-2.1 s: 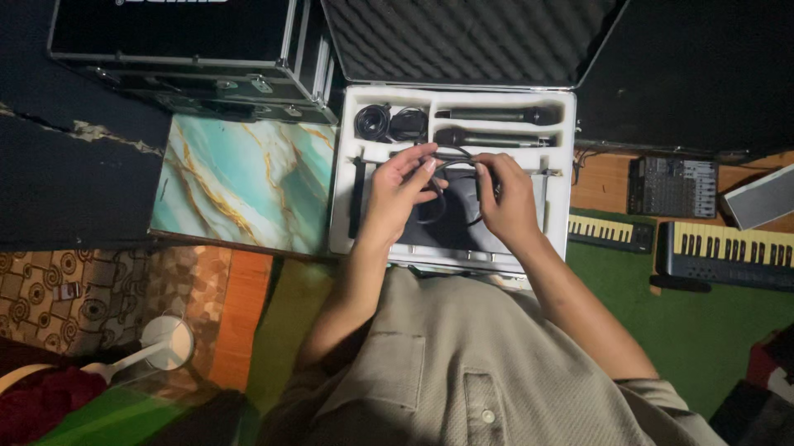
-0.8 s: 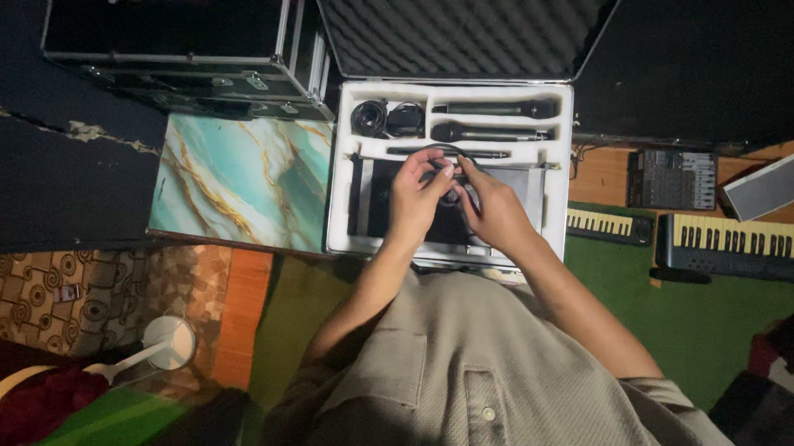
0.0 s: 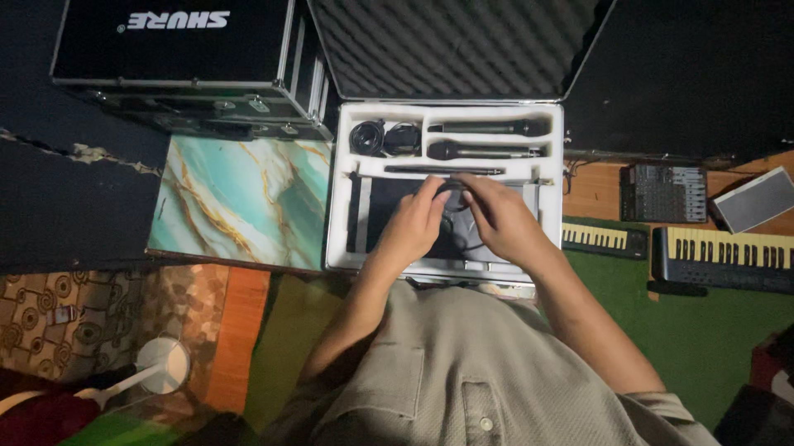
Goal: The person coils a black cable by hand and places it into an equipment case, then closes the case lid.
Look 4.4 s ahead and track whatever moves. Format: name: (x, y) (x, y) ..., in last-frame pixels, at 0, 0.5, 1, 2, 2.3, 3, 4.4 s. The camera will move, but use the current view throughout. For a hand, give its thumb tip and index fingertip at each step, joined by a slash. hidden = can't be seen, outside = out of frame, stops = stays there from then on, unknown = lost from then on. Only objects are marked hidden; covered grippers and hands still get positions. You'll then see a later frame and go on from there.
black audio cable: (457, 202) (449, 201) (454, 191) (448, 160) (451, 162) (465, 182) (455, 169)
left hand: (445, 196)/(444, 183) (444, 204)/(448, 202) (448, 199)/(449, 189) (434, 161)/(448, 173) (434, 158)/(451, 174) (449, 173)/(459, 188) (431, 158)/(446, 156)
right hand: (467, 197)/(457, 176) (472, 198)/(461, 176) (474, 206)/(473, 195) (448, 215)/(467, 186) (453, 205)/(458, 195) (458, 210)/(492, 149) (471, 185)/(468, 153)

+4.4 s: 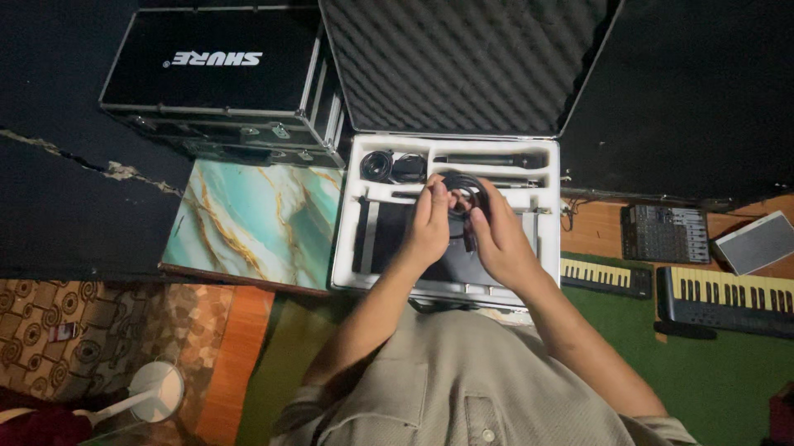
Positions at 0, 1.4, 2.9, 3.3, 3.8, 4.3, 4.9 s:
black audio cable: (462, 197) (462, 196) (460, 198) (464, 209) (467, 212) (464, 219) (475, 223)
left hand: (439, 187)/(453, 186) (450, 191)/(467, 183) (449, 195)/(463, 192) (450, 200)/(462, 200) (453, 208)/(460, 199) (452, 210)/(456, 221) (475, 217)/(473, 207)
right hand: (477, 212)/(473, 183) (480, 197)/(475, 196) (461, 235)/(465, 232) (473, 220)/(470, 210) (477, 224)/(482, 216) (468, 246)/(463, 224) (483, 218)/(482, 217)

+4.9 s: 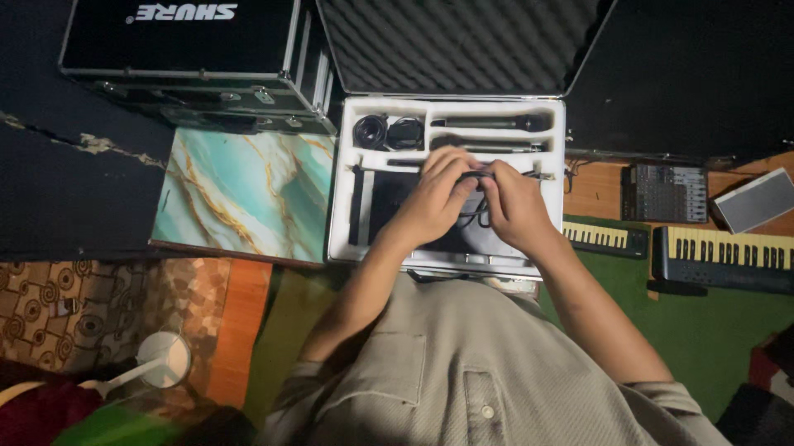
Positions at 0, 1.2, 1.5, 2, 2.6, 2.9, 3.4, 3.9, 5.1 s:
black audio cable: (476, 186) (463, 151) (471, 149) (463, 152) (461, 160) (463, 167) (467, 188) (475, 193) (469, 135)
left hand: (477, 179)/(475, 169) (442, 140)/(462, 144) (460, 145)/(471, 138) (454, 150)/(451, 137) (457, 156)/(451, 148) (458, 160)/(454, 153) (461, 174)/(461, 148) (465, 183)/(465, 184) (437, 121)/(468, 133)
right hand: (485, 181)/(484, 179) (456, 203)/(466, 146) (456, 201)/(472, 146) (461, 190)/(471, 174) (461, 197)/(480, 193) (468, 198)/(483, 145) (463, 210)/(469, 187) (480, 188)/(480, 168) (492, 171)/(507, 113)

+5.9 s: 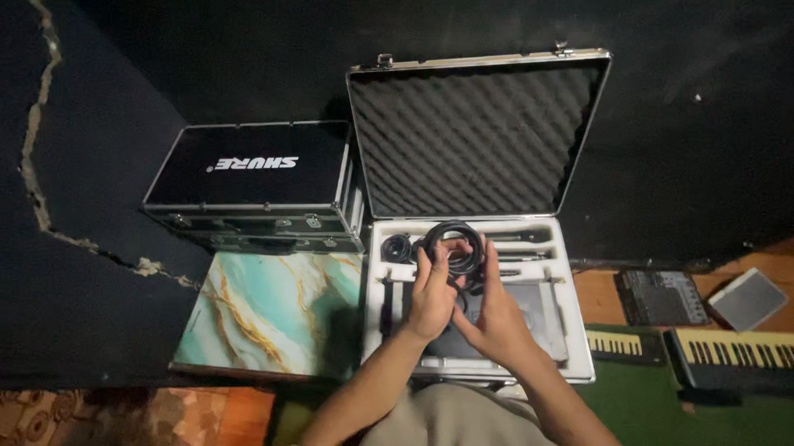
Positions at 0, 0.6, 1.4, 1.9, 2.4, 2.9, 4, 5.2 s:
black audio cable: (454, 250) (428, 260) (462, 278) (466, 282) (464, 290) (458, 293) (451, 299) (478, 271)
left hand: (438, 248)/(461, 245) (413, 255)/(432, 251) (444, 259)/(451, 272) (448, 265)/(467, 276) (452, 276)/(458, 290) (461, 282)/(460, 293) (429, 271)/(439, 305) (467, 251)/(472, 259)
right hand: (453, 308)/(497, 243) (446, 312)/(459, 266) (482, 314)/(456, 287) (483, 315)/(475, 290) (474, 324)/(465, 295) (476, 325)/(469, 303) (460, 320)/(460, 303) (489, 287)/(497, 254)

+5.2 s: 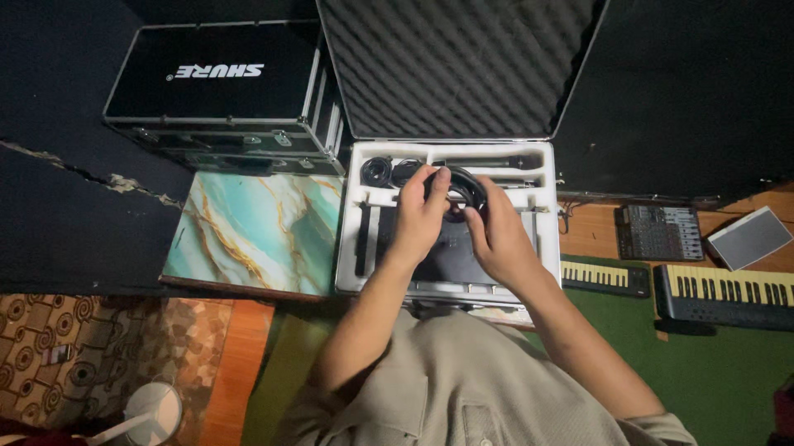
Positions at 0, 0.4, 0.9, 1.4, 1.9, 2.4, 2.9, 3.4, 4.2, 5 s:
black audio cable: (457, 193) (449, 199) (450, 191) (453, 190) (446, 197) (453, 226) (464, 220) (413, 186) (384, 152) (383, 157)
left hand: (445, 171)/(452, 181) (428, 165)/(439, 188) (418, 174)/(449, 181) (428, 175)/(441, 172) (436, 186)/(439, 190) (444, 216)/(452, 216) (448, 220)/(453, 213) (393, 182)/(409, 197) (370, 131)/(371, 136) (370, 147)/(372, 141)
right hand: (467, 211)/(478, 175) (479, 210)/(473, 200) (456, 236)/(475, 169) (459, 240)/(491, 173) (456, 239)/(477, 180) (455, 253)/(467, 228) (485, 205)/(474, 221) (420, 209)/(430, 175) (384, 161)/(401, 145) (394, 160)/(396, 149)

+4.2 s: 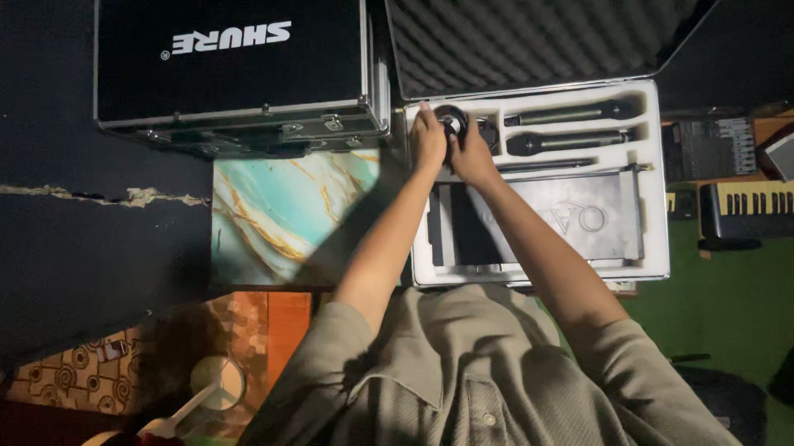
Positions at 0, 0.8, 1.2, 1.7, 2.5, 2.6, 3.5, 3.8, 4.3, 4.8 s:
left hand: (432, 100)/(429, 103) (431, 118)/(430, 109) (447, 129)/(439, 108) (453, 149)/(451, 116) (458, 149)/(465, 125) (459, 149)/(468, 126) (460, 154)/(466, 124) (459, 157)/(464, 123) (457, 181)/(443, 142) (466, 218)/(456, 185)
right hand: (452, 137)/(470, 112) (462, 133)/(464, 119) (462, 133)/(464, 106) (459, 144)/(470, 115) (461, 161)/(466, 144) (466, 161)/(466, 144) (479, 155)/(476, 131) (475, 160)/(488, 128) (497, 183)/(513, 146) (520, 222)/(530, 192)

